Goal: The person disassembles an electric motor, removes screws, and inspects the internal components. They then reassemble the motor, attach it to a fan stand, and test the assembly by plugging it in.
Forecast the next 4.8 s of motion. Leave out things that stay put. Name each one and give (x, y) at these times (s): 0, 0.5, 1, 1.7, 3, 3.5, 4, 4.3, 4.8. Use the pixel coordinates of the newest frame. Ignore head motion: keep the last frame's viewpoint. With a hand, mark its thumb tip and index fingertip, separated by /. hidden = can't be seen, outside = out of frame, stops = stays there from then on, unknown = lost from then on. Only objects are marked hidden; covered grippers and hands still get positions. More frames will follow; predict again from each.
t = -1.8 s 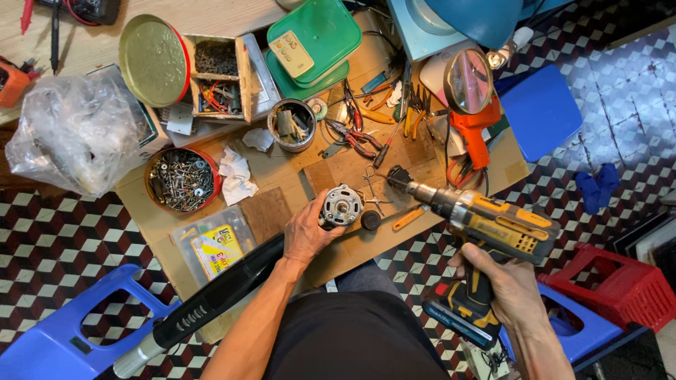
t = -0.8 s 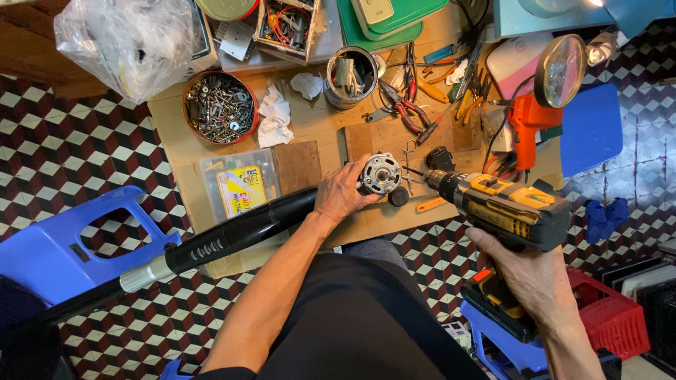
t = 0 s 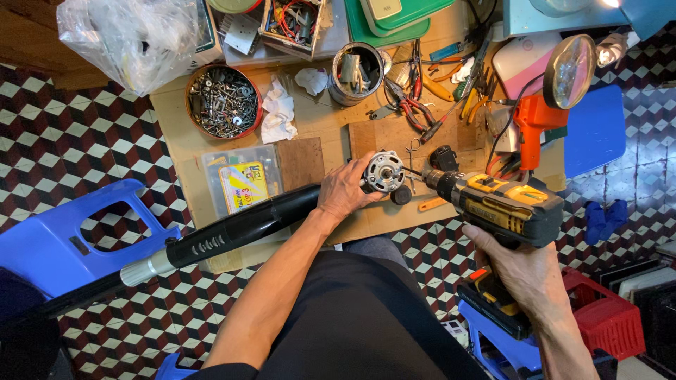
yellow and black cordless drill: (501, 209) (500, 207) (480, 168) (464, 167) (463, 166) (484, 210) (480, 208) (467, 215) (460, 209)
right hand: (469, 233)/(477, 218) (470, 231)/(478, 216) (474, 203)/(483, 195) (457, 198)/(473, 189) (466, 195)/(482, 193) (468, 241)/(470, 218) (465, 238)/(465, 210) (467, 239)/(465, 220) (456, 234)/(464, 217)

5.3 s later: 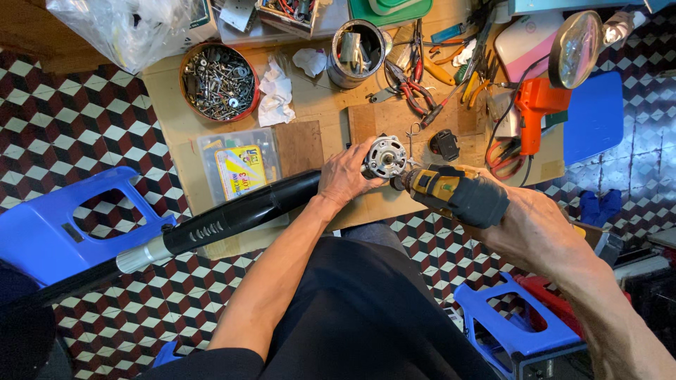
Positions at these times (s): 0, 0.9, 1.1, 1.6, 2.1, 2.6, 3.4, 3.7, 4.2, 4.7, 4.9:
yellow and black cordless drill: (457, 195) (460, 193) (465, 186) (472, 185) (466, 183) (466, 186) (537, 204) (583, 202) (506, 163) (490, 152) (492, 150)
black fan stand with silver motor: (242, 212) (242, 212) (242, 212) (241, 214) (241, 213) (241, 212) (241, 212) (244, 209) (267, 193) (266, 177) (259, 170)
left hand: (380, 185)/(374, 138) (383, 184)/(374, 136) (383, 185)/(374, 136) (382, 186)/(373, 137) (383, 185)/(373, 137) (383, 186)/(374, 137) (380, 181)/(374, 135) (381, 177)/(376, 135) (386, 168)/(378, 128) (378, 141)/(365, 101) (373, 126)/(362, 87)
right hand: (460, 221)/(466, 192) (445, 222)/(437, 195) (461, 222)/(440, 194) (441, 225)/(437, 185) (441, 217)/(436, 182) (438, 226)/(428, 190) (499, 230)/(506, 190) (558, 199)/(568, 185) (496, 159)/(490, 153) (466, 169)/(470, 171) (476, 173)/(489, 168)

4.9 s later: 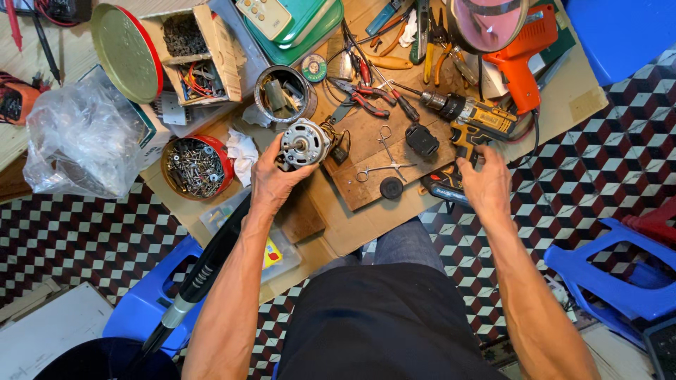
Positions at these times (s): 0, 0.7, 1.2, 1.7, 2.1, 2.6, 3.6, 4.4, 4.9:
black fan stand with silver motor: (213, 256) (216, 251) (236, 256) (243, 251) stops
left hand: (314, 166)/(290, 133) (314, 172)/(291, 140) (339, 187)/(313, 153) stops
right hand: (459, 160)/(476, 148) (350, 143)/(352, 138) (389, 141)/(384, 146) (388, 160)/(385, 140) (388, 166)/(386, 142) (392, 151)/(388, 149) (395, 149)/(390, 148) (388, 162)/(390, 146) (401, 161)/(393, 140)

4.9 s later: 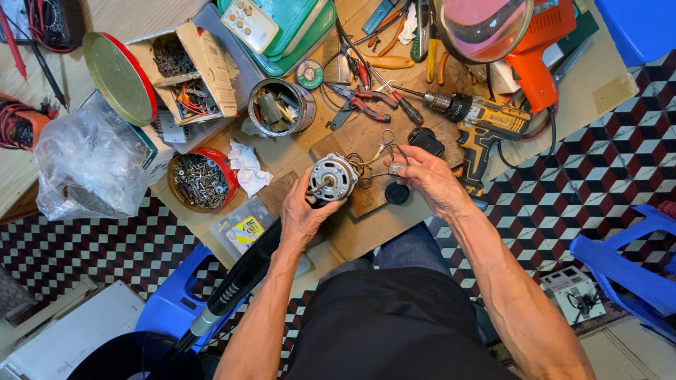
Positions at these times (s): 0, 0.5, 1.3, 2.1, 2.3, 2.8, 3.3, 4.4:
black fan stand with silver motor: (244, 274) (244, 276) (243, 277) (244, 277) (247, 276) (249, 271) (242, 284) (221, 311)
left hand: (342, 203)/(313, 168) (342, 203)/(313, 167) (341, 203)/(312, 168) (342, 203)/(313, 168) (343, 202)/(319, 168) (343, 201)/(323, 167) (343, 208)/(332, 180) (348, 215)/(343, 195)
right hand: (402, 171)/(394, 148) (409, 172)/(395, 150) (405, 176)/(395, 148) (400, 169)/(397, 150) (395, 162)/(397, 148) (399, 177)/(398, 168) (359, 202)/(360, 158) (385, 213)/(384, 211)

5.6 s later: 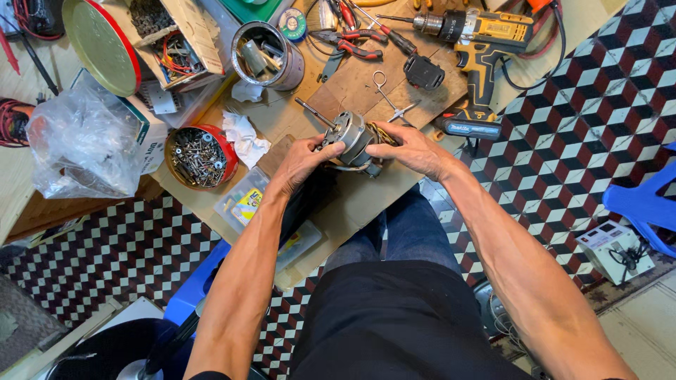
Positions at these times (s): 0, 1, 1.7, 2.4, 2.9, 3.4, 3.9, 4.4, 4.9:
black fan stand with silver motor: (296, 211) (227, 250) (234, 246) (235, 247) (249, 242) (257, 243) (260, 246) (266, 246) (266, 246)
left hand: (341, 148)/(339, 144) (330, 131)/(335, 142) (332, 130)/(336, 137) (333, 131)/(332, 131) (309, 223)/(269, 186) (305, 219)/(280, 185) (305, 223)/(273, 189) (313, 217)/(270, 200) (277, 258)/(265, 252)
right hand: (371, 152)/(364, 128) (361, 136)/(365, 123) (363, 135)/(361, 123) (363, 136)/(361, 122) (364, 138)/(358, 126) (365, 147)/(365, 119) (360, 154)/(374, 109) (351, 163)/(352, 119) (332, 197)/(319, 174)

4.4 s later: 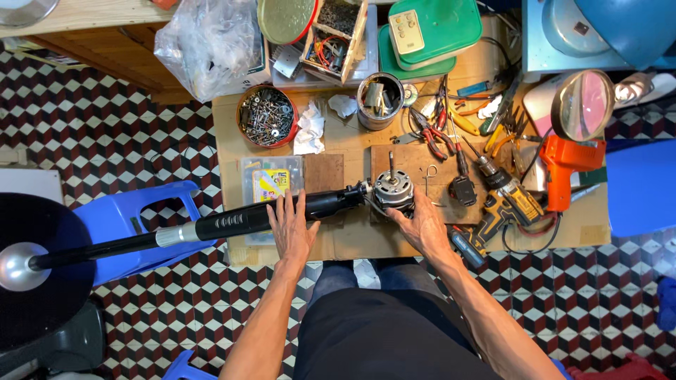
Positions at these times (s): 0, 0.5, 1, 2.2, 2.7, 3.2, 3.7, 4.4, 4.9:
black fan stand with silver motor: (262, 216) (262, 216) (262, 216) (259, 220) (229, 259) outside outside outside outside
left hand: (318, 224)/(303, 189) (278, 234)/(270, 223) (195, 277)/(218, 266) (145, 198)/(159, 200) (159, 211)/(175, 213) (223, 275)/(235, 277) (236, 330)/(245, 333) (238, 365)/(242, 372) (258, 377)/outside
right hand: (389, 211)/(408, 183) (370, 223)/(374, 202) (302, 239)/(305, 229) (326, 194)/(328, 202) (308, 229)/(330, 225) outside/(391, 375) outside outside outside

